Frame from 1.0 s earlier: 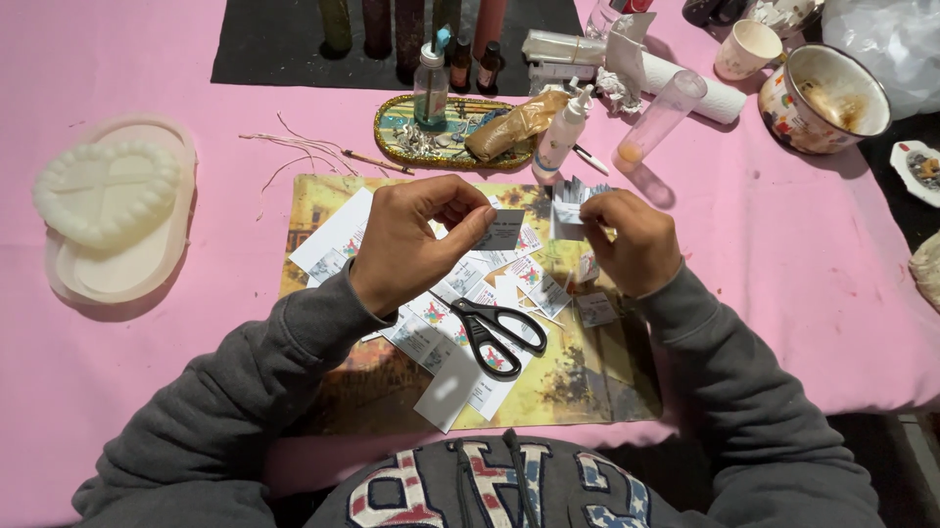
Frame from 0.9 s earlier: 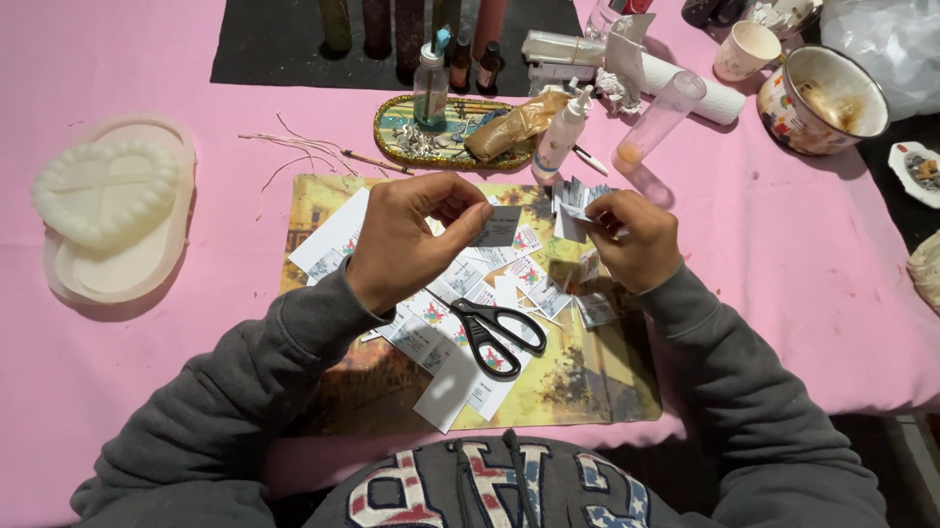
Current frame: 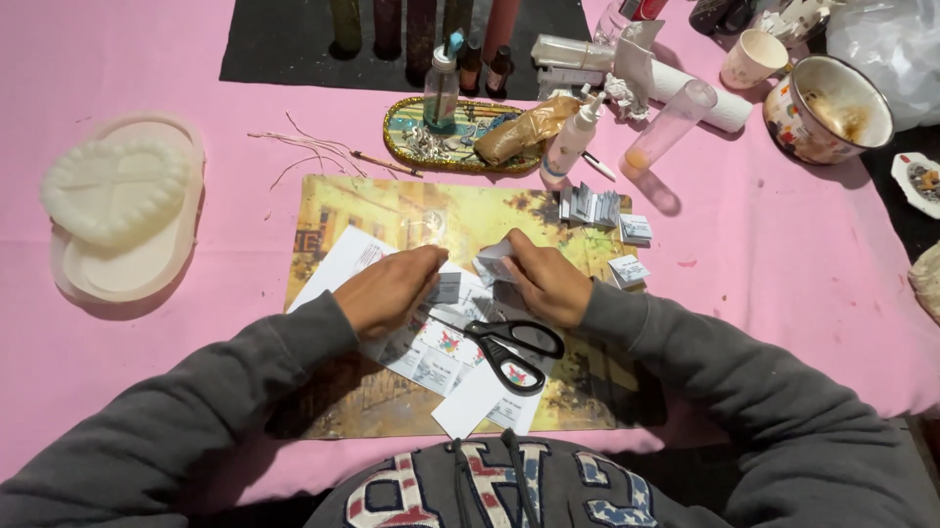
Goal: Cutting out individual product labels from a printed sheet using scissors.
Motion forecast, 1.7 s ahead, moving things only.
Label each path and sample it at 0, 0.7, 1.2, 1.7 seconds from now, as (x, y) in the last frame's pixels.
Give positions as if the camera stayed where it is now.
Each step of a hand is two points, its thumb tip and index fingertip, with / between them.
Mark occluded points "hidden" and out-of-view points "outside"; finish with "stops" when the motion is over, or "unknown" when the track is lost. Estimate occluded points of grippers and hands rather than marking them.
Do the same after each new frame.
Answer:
small folded gray-white label: (444, 287) (413, 204) (420, 212) hidden
small folded printed label: (495, 261) (452, 208) stops
left hand: (438, 273)/(439, 262) (399, 190)/(392, 190) (423, 196)/(415, 190) (432, 243)/(438, 240)
right hand: (505, 259)/(510, 245) (475, 227)/(457, 196) (455, 219)/(471, 203) (574, 245)/(560, 233)

